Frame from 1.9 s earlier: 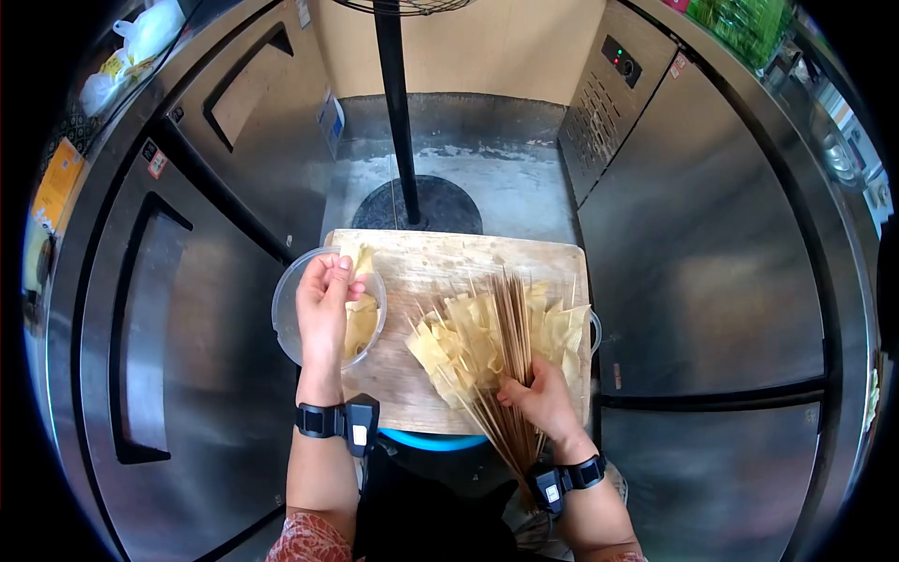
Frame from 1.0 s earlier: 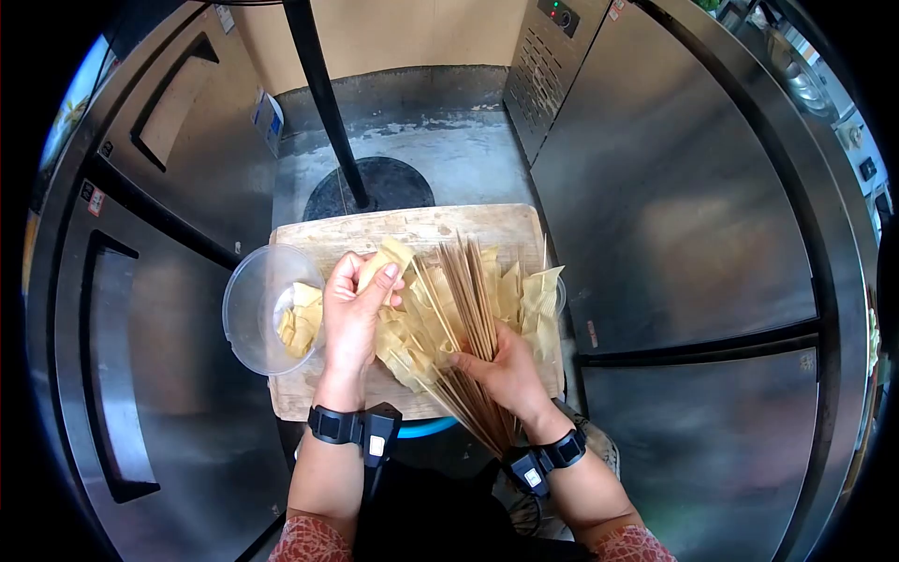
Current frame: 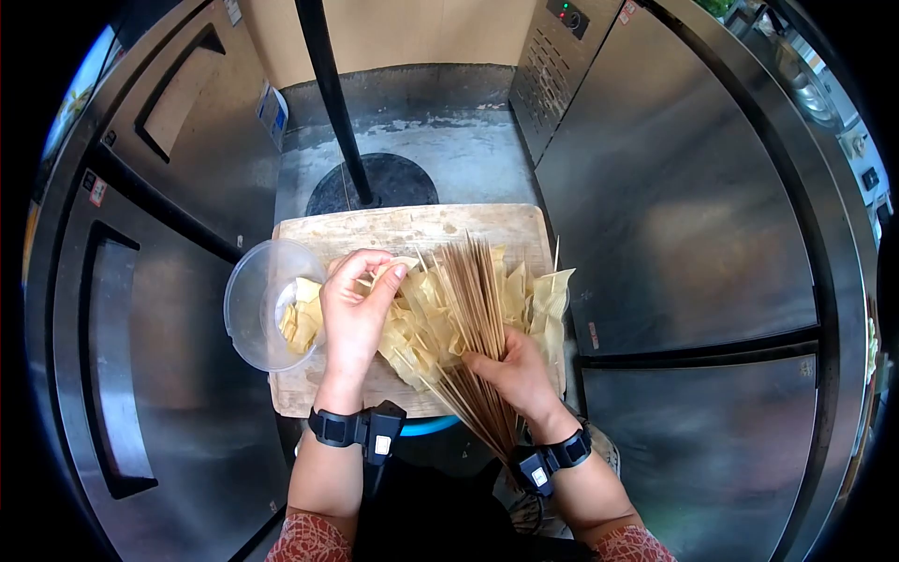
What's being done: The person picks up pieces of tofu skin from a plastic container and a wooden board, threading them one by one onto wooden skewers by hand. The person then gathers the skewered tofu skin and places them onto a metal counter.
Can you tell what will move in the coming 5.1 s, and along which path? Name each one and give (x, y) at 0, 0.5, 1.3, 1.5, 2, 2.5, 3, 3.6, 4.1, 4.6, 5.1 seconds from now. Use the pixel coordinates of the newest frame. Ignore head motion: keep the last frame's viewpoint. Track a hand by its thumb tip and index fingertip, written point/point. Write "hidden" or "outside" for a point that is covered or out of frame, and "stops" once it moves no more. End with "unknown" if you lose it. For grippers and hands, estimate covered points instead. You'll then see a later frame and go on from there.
bundle of wooden skewers: (483, 334) (479, 336) (484, 344) (473, 342) (460, 340) (463, 340) (463, 341) (467, 339) (472, 338) stops
tofu skin strip: (396, 271) (390, 275) (406, 276) (389, 269) (373, 261) (383, 266) (384, 263) (412, 281) (422, 288) (420, 290) (414, 280)
left hand: (396, 269)/(391, 262) (377, 260)/(379, 242) (412, 269)/(404, 252) (367, 250)/(360, 235) (382, 264)/(327, 215) (397, 269)/(349, 216) (394, 264)/(364, 220) (397, 266)/(401, 257) (411, 277)/(414, 262) (407, 275)/(414, 250) (406, 268)/(409, 241)
right hand: (467, 354)/(465, 339) (460, 351)/(459, 343) (462, 349)/(458, 348) (451, 358)/(450, 356) (437, 360)/(441, 359) (440, 362)/(444, 359) (442, 364)/(448, 359) (446, 364)/(451, 360) stops

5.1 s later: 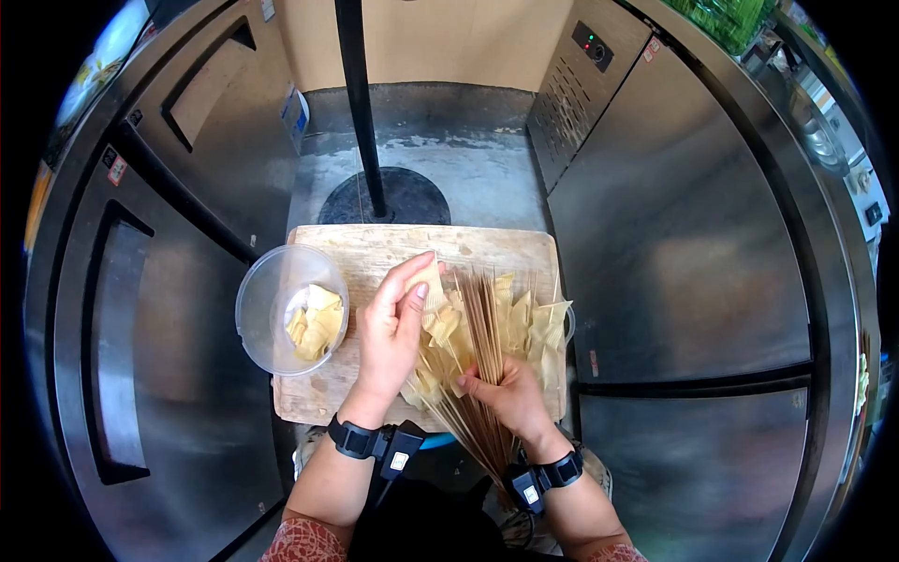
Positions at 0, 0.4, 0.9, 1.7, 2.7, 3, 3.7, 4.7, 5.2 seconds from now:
tofu skin strip: (435, 299) (438, 318) (438, 307) (460, 305) (474, 311) (460, 309) (454, 313) hidden hidden
left hand: (429, 287)/(434, 261) (426, 289)/(436, 284) (422, 286)/(424, 271) (456, 313)/(440, 281) (478, 361)/(456, 298) (472, 366)/(471, 321) (462, 354)/(463, 339) (327, 325)/(324, 309) (302, 290)/(297, 285)
right hand: (461, 378)/(468, 377) (459, 379)/(466, 378) (461, 377)/(466, 376) (468, 369)/(477, 368) (479, 372)/(491, 345) (473, 374)/(484, 346) (475, 381)/(481, 359) (452, 379)/(451, 374) (455, 379)/(452, 371)

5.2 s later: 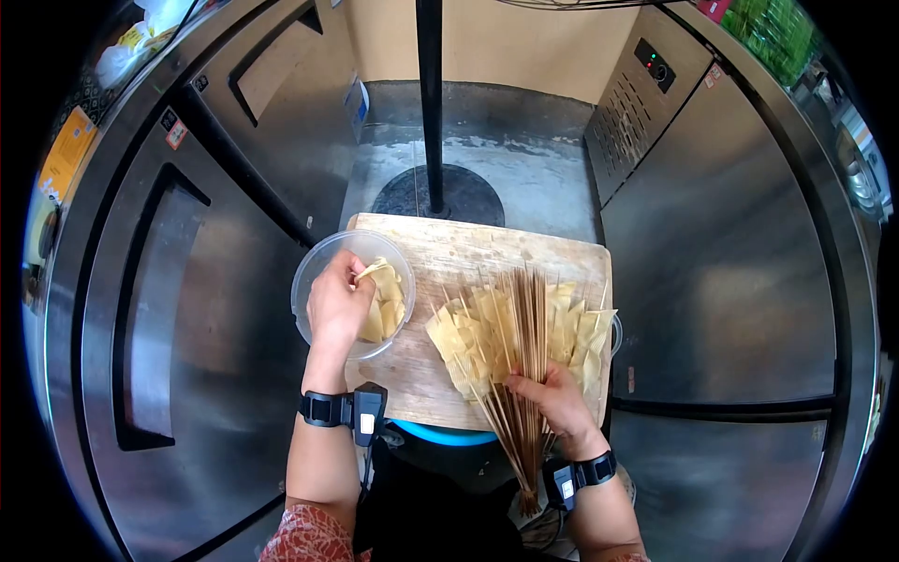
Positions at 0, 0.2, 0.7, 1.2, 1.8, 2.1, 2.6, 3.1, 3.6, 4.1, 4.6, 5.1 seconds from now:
bundle of wooden skewers: (531, 365) (531, 364) (534, 363) (540, 363) (540, 361) (548, 362) (543, 362) (543, 363) (540, 362) (540, 361) (544, 361) (548, 360)
tofu skin strip: (377, 274) (379, 264) (460, 276) (489, 290) (488, 286) (474, 265) (488, 266) (494, 284) (498, 292) (491, 298) (501, 289) (516, 290)
left hand: (367, 277)/(363, 271) (375, 263)/(373, 257) (444, 269)/(436, 283) (471, 275)/(473, 277) (478, 278)/(475, 279) (472, 272)/(469, 260) (487, 274)/(489, 255) (496, 281)/(492, 271) (491, 277)/(490, 258) (482, 276)/(486, 258) (501, 293)/(499, 253) (512, 304)/(530, 284)
right hand: (512, 380)/(509, 371) (510, 379)/(510, 373) (513, 380)/(514, 373) (520, 379)/(521, 372) (520, 377)/(521, 369) (523, 377)/(524, 372) (517, 382)/(519, 377) (517, 384)/(519, 382) (517, 382)/(518, 379) (517, 383)/(519, 380) (520, 380)/(522, 378) (524, 378)/(527, 375)

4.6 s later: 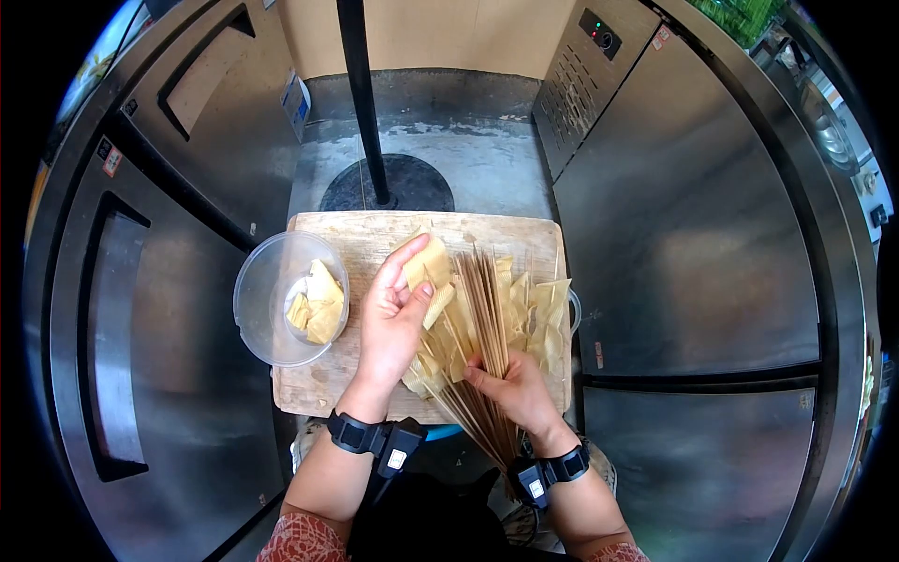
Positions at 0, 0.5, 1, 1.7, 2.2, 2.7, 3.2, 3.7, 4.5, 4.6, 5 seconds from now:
tofu skin strip: (431, 277) (452, 276) (436, 291) (467, 300) (455, 314) (464, 321) (466, 321) (463, 321) (420, 321) stops
left hand: (432, 281)/(426, 239) (444, 292)/(459, 268) (418, 270)/(415, 251) (463, 304)/(446, 277) (457, 317)/(455, 294) (475, 342)/(469, 314) (480, 347)/(473, 317) (473, 353)/(458, 322) (331, 305)/(329, 290) (338, 309)/(336, 292) (331, 287)/(325, 285)
right hand: (467, 371)/(469, 368) (471, 368)/(475, 365) (468, 376)/(471, 372) (478, 359)/(483, 355) (471, 372)/(477, 353) (480, 367)/(491, 337) (485, 385)/(494, 353) (482, 375)/(492, 341) (469, 356)/(466, 351) (468, 356)/(465, 352) (475, 357)/(470, 338)

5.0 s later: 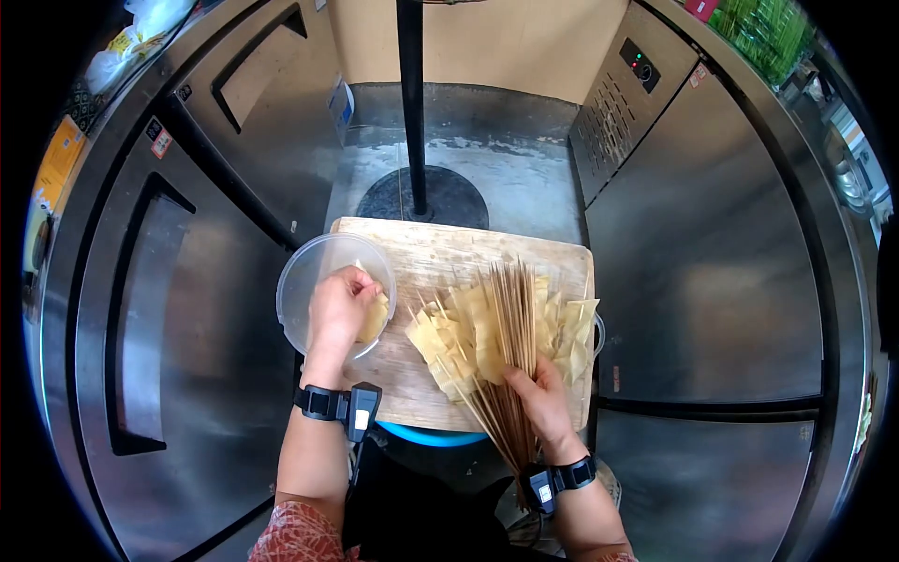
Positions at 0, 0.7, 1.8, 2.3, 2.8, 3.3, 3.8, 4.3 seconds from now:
large tofu skin piece: (372, 306) (436, 294) (430, 270) (439, 276) (448, 283) (477, 291) (473, 303) (490, 314)
left hand: (375, 292)/(369, 290) (402, 270)/(410, 246) (413, 249)/(413, 239) (443, 266)/(444, 256) (453, 278)/(432, 243) (484, 307)/(490, 301) (460, 288)/(457, 258) (477, 309)/(478, 282)
right hand: (508, 370)/(504, 352) (502, 373)/(501, 368) (491, 392)/(493, 387) (494, 388)/(494, 385) (495, 387)/(497, 386) (502, 383)/(507, 380) stops

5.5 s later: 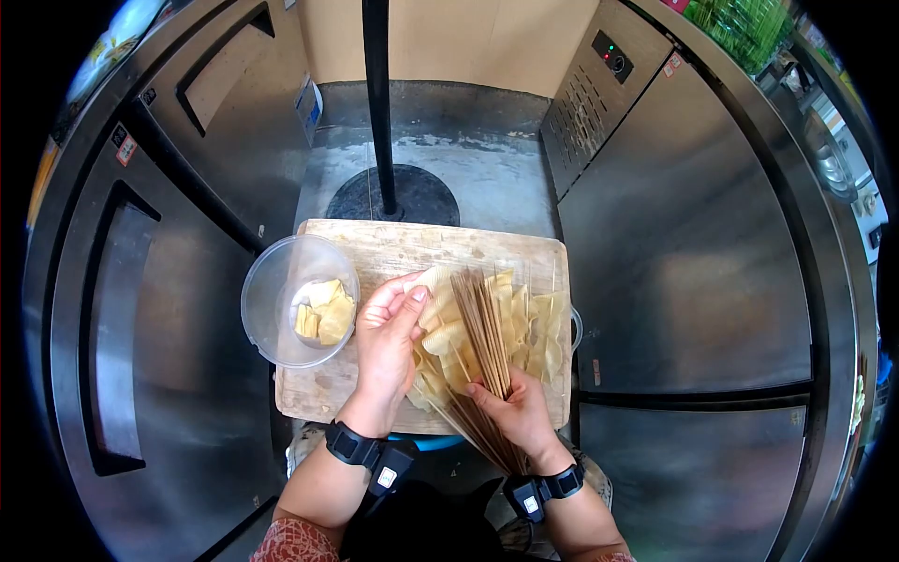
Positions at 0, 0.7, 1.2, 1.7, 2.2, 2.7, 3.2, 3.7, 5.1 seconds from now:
bundle of wooden skewers: (492, 362) (510, 359) (503, 358) (491, 359) (500, 356) (488, 365) (486, 364) (491, 364) (505, 365)
large tofu skin piece: (442, 315) (471, 322) (462, 323) (452, 320) (467, 321) (449, 334) stops
small tofu skin piece: hidden hidden hidden hidden hidden hidden (338, 300) (348, 265) (417, 288)
left hand: (422, 291)/(423, 273) (476, 331)/(451, 284) (467, 340)/(457, 304) (476, 355)/(470, 323) (478, 361)/(465, 346) (430, 341)/(431, 336) (334, 316)/(334, 300) (340, 264)/(345, 261) (409, 274)/(401, 279)
right hand: (469, 388)/(476, 382) (484, 375)/(489, 372) (476, 377)/(483, 372) (476, 387)/(481, 360) (487, 381)/(494, 356) (472, 378)/(469, 366) (468, 378)/(468, 370) (470, 381)/(469, 371) (481, 381)/(485, 375)

